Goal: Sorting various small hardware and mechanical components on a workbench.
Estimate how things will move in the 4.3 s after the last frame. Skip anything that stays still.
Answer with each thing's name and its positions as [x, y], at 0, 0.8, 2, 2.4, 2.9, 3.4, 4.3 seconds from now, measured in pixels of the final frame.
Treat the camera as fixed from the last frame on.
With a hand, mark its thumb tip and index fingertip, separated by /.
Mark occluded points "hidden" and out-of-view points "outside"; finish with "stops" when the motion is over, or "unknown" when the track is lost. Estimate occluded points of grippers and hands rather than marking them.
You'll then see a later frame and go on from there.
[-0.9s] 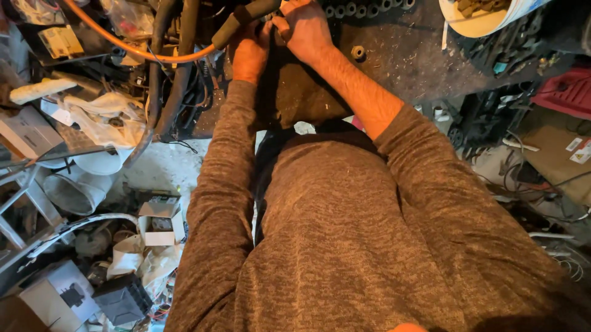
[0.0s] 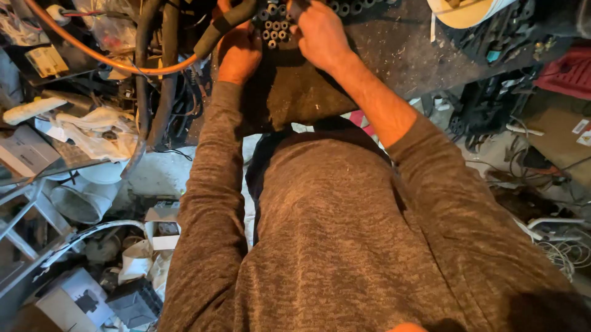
short cylindrical metal socket: [348, 50] [348, 50] [343, 67] [341, 46] [336, 33] [338, 24] [345, 28]
left hand: [252, 45]/[249, 41] [294, 83]/[292, 69] [334, 73]/[338, 54] [323, 30]/[318, 5] [313, 23]/[315, 4] [333, 39]/[329, 5] [349, 76]/[347, 71]
right hand: [304, 29]/[296, 13] [348, 65]/[357, 42] [348, 75]/[349, 57] [340, 54]/[345, 42] [338, 43]/[341, 29] [346, 32]/[350, 23] outside

